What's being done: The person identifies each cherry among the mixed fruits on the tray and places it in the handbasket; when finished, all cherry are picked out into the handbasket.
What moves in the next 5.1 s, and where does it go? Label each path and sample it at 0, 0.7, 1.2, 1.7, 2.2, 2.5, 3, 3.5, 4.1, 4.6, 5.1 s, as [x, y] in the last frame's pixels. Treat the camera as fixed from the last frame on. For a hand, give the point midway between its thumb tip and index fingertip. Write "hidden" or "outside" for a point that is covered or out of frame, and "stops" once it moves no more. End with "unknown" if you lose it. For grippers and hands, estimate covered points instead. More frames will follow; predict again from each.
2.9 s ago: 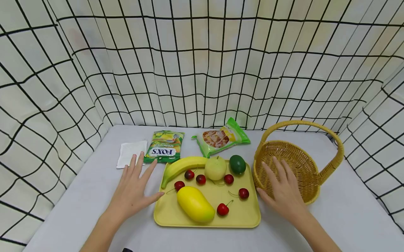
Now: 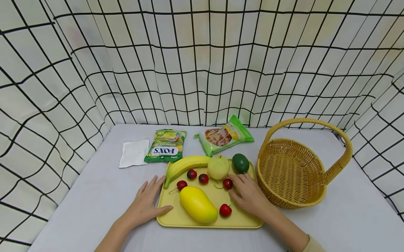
red cherry: [228, 183] [228, 183] [228, 184] [230, 184] [238, 180] [247, 175] [260, 170] [269, 168] [275, 169] stops
right hand: [221, 182] [220, 182] [219, 183] [221, 184] [228, 180] [238, 176] [251, 171] [259, 169] [265, 169] [269, 169] [268, 171]

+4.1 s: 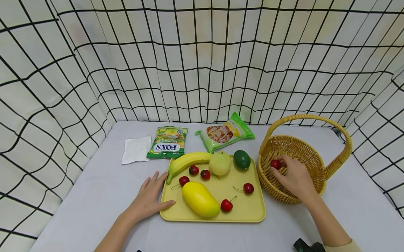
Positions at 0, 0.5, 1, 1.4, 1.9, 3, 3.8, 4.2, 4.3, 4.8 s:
right hand: [266, 165] [269, 165] [269, 168] [267, 170] [267, 168] [257, 163] [228, 171] [217, 175] [215, 175] [205, 175]

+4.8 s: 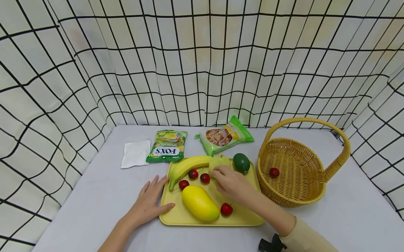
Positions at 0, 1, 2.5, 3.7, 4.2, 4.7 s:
dark red cherry: [205, 178] [204, 179] [205, 180] [223, 179] [239, 177] hidden
right hand: [205, 178] [194, 183] [196, 185] [212, 178] [227, 176] [239, 173]

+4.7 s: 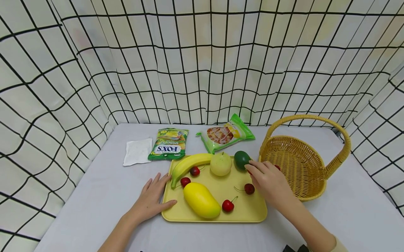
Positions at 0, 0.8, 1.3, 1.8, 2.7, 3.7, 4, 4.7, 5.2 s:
right hand: [240, 170] [257, 166] [263, 165] [270, 166] [270, 169] [270, 166] [270, 165] [255, 168] [243, 171]

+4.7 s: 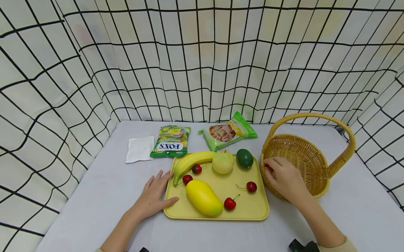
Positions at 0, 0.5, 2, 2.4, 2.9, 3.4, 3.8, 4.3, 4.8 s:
right hand: [257, 166] [245, 169] [201, 174] [193, 172] [183, 172] [178, 174] [178, 176] [178, 177] [177, 181]

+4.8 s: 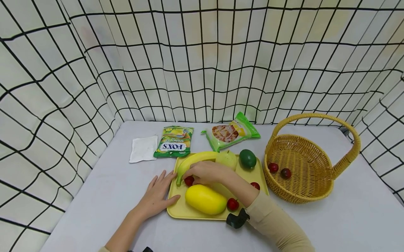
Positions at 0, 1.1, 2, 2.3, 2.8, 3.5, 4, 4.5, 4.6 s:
red cherry: [189, 181] [196, 170] [214, 163] [224, 162] [238, 163] [265, 161] [281, 162] [288, 162] [289, 162]
right hand: [180, 181] [187, 170] [205, 164] [215, 163] [229, 164] [256, 161] [271, 161] [277, 160] [278, 160]

